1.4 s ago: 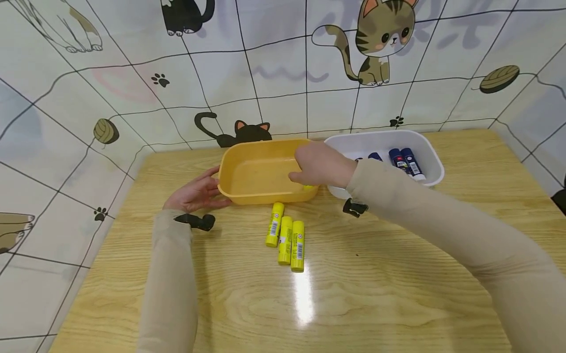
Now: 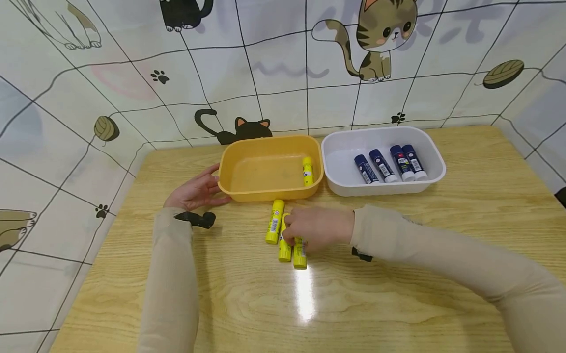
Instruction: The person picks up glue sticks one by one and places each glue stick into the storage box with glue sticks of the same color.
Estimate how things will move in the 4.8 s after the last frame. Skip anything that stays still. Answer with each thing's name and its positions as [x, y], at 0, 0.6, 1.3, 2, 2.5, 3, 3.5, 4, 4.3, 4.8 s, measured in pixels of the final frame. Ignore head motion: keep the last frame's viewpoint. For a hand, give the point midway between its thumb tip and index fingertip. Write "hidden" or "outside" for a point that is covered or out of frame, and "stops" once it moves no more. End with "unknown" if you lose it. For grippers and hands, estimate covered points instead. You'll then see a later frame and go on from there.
yellow glue stick: [300, 250] [310, 263] [319, 251] [313, 232] [300, 198] [290, 176] [291, 179] [298, 179] [300, 173] [300, 173]
right hand: [303, 249] [310, 260] [320, 250] [320, 230] [307, 202] [297, 176] [296, 179] [297, 181] [301, 180] [299, 188]

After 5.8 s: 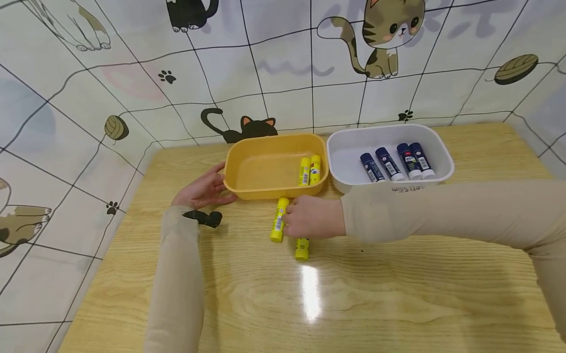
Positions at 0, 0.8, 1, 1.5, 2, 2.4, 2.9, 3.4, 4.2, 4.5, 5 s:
yellow glue stick: [302, 245] [299, 258] [298, 262] [296, 244] [264, 218] [257, 189] [266, 172] [276, 172] [295, 172] stops
right hand: [300, 232] [297, 250] [298, 257] [293, 269] [262, 228] [255, 196] [271, 173] [280, 173] [286, 174] [285, 173] [281, 188]

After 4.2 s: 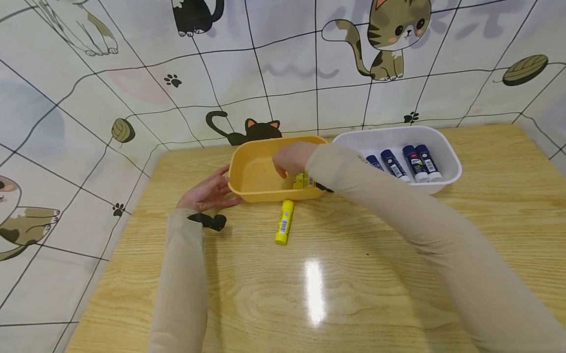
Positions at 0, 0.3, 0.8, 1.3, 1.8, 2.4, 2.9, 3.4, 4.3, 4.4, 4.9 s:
yellow glue stick: [285, 222] [285, 222] [285, 222] [285, 222] [285, 222] [283, 233] [287, 237] [291, 235] [290, 193] [288, 189] [286, 177]
right hand: [291, 176] [289, 175] [286, 190] [278, 209] [285, 220] [284, 224] [289, 229] [294, 224] [300, 182] [298, 179] [295, 168]

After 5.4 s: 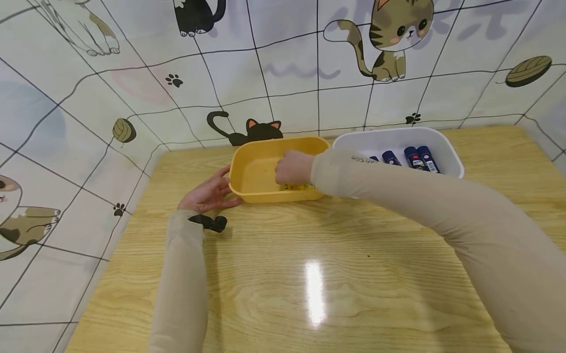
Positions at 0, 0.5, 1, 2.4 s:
yellow glue stick: [283, 186] [288, 179] [293, 171] [293, 171]
right hand: [292, 179] [292, 181] [290, 198] [376, 181]

